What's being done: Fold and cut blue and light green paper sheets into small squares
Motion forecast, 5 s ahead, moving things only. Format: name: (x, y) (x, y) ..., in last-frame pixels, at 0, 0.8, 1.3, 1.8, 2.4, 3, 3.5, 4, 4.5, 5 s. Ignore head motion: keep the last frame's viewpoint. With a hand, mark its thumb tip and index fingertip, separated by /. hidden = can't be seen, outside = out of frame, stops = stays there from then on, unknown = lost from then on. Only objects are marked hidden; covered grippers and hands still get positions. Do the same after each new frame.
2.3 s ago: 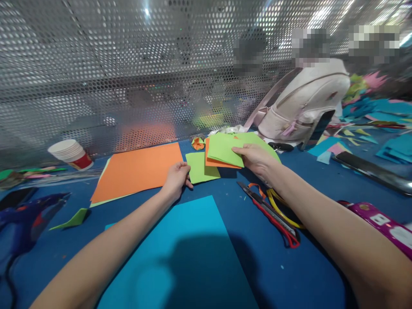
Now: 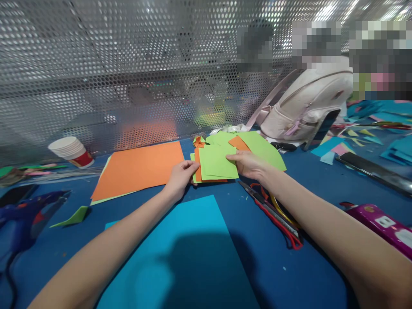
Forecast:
stack of small orange and green paper squares: (203, 167) (211, 166) (211, 162) (217, 166) (219, 170) (216, 165) (219, 173) (220, 173) (209, 162) (213, 160)
small light green paper squares: (218, 163) (217, 165) hidden hidden (217, 158) (220, 146) (218, 150) (215, 156) stops
left hand: (202, 163)/(199, 168) (203, 167)/(200, 168) (203, 173)/(206, 172) (200, 174)/(205, 176) (200, 174)/(205, 176) (198, 171)/(203, 174) (198, 175)/(204, 176) (199, 174)/(206, 175) (200, 168)/(200, 166) (191, 156)/(193, 156)
right hand: (223, 159)/(222, 154) (219, 161)/(222, 155) (222, 164)/(221, 153) (232, 162)/(217, 154) (227, 154)/(235, 157) (230, 147)/(235, 154) unknown

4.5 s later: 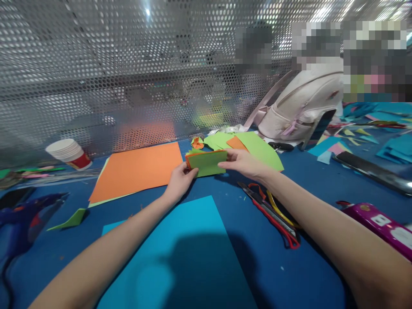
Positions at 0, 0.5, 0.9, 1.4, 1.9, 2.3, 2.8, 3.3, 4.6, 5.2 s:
stack of small orange and green paper squares: (207, 163) (211, 160) (210, 168) (205, 167) (194, 165) (173, 151) (173, 149) (175, 157) (199, 170) (199, 173)
small light green paper squares: (213, 158) (213, 159) (212, 166) (213, 161) (216, 156) (218, 152) (217, 147) (212, 169) hidden hidden
left hand: (198, 169)/(198, 167) (189, 157)/(191, 157) (205, 176)/(205, 161) (195, 161)/(201, 159) (195, 164)/(196, 158) (168, 155)/(171, 148) (166, 154)/(169, 145) (167, 161)/(171, 154) (193, 177)/(192, 171) (197, 185)/(196, 172)
right hand: (217, 164)/(216, 160) (220, 159)/(218, 155) (215, 165)/(214, 160) (219, 163)/(225, 161) unknown

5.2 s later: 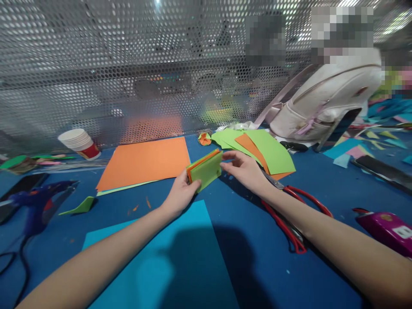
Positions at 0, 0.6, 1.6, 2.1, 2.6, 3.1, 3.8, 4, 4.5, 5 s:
stack of small orange and green paper squares: (205, 169) (206, 172) (209, 172) (206, 171) (207, 172) (206, 171) (212, 173) (212, 175) stops
left hand: (204, 181)/(202, 168) (195, 178)/(203, 169) (194, 177)/(203, 170) (198, 185)/(202, 167) (204, 184)/(204, 168) (202, 180)/(201, 167) (202, 182)/(205, 173) stops
right hand: (220, 165)/(221, 160) (226, 168)/(222, 168) (227, 172)/(221, 154) (226, 172)/(216, 158) (231, 177)/(222, 179) (228, 180)/(224, 182) (234, 162)/(230, 161) (227, 171)/(220, 170) (229, 172)/(219, 168) (222, 166)/(216, 156)

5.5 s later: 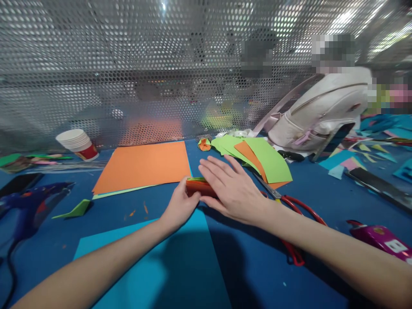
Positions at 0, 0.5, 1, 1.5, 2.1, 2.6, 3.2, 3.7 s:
stack of small orange and green paper squares: (201, 186) (206, 180) (214, 171) (206, 180) stops
large blue paper sheet: (154, 268) (154, 268) (154, 268) (148, 300) (148, 292) (150, 285) stops
left hand: (201, 192)/(200, 184) (203, 185)/(199, 175) (196, 178)/(193, 169) (181, 156)/(179, 145) (140, 255)/(148, 247) outside outside outside
right hand: (201, 198)/(197, 171) (218, 175)/(217, 177) (223, 167)/(222, 164) (194, 249)/(191, 235) (203, 252)/(198, 233) (203, 223)/(201, 205) (200, 220)/(203, 214) (201, 226)/(201, 215)

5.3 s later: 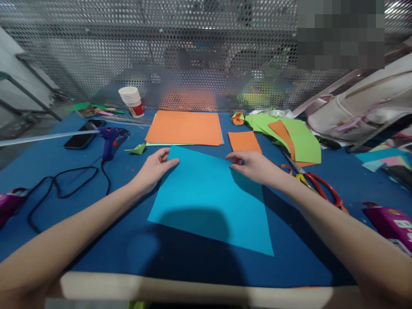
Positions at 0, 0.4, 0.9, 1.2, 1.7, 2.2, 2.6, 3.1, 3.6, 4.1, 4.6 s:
large blue paper sheet: (209, 194) (196, 178) (201, 184) (211, 181) (218, 185) (219, 185) (218, 191) (215, 177) (229, 191) (232, 204) (231, 208)
left hand: (179, 160)/(177, 154) (160, 165)/(162, 160) (161, 174)/(158, 171) (166, 171)/(161, 164) (179, 177)/(170, 183) (185, 178)/(189, 164) (199, 166)/(198, 156) (189, 174)/(182, 175) (191, 191)/(187, 199) (180, 188)/(183, 186) (178, 189)/(180, 182)
right hand: (231, 165)/(224, 160) (239, 156)/(238, 145) (235, 157)/(234, 153) (244, 153)/(243, 153) (242, 144)/(238, 145) (250, 147)/(249, 147) (238, 148)/(234, 147) (241, 150)/(241, 143) (233, 156)/(235, 158) (233, 175)/(224, 172) (242, 188)/(220, 183)

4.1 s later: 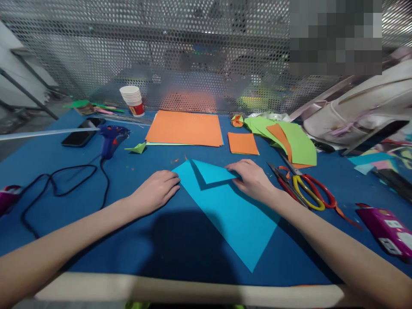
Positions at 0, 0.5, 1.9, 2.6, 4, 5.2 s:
left hand: (181, 187)/(183, 185) (179, 188)/(180, 181) (176, 183)/(175, 175) (175, 181)/(173, 177) (173, 169)/(175, 172) (172, 166)/(171, 167)
right hand: (233, 175)/(224, 172) (241, 188)/(220, 183) (237, 203)/(219, 201) (234, 208)/(218, 205) (230, 208)/(217, 207) (232, 216)/(219, 209)

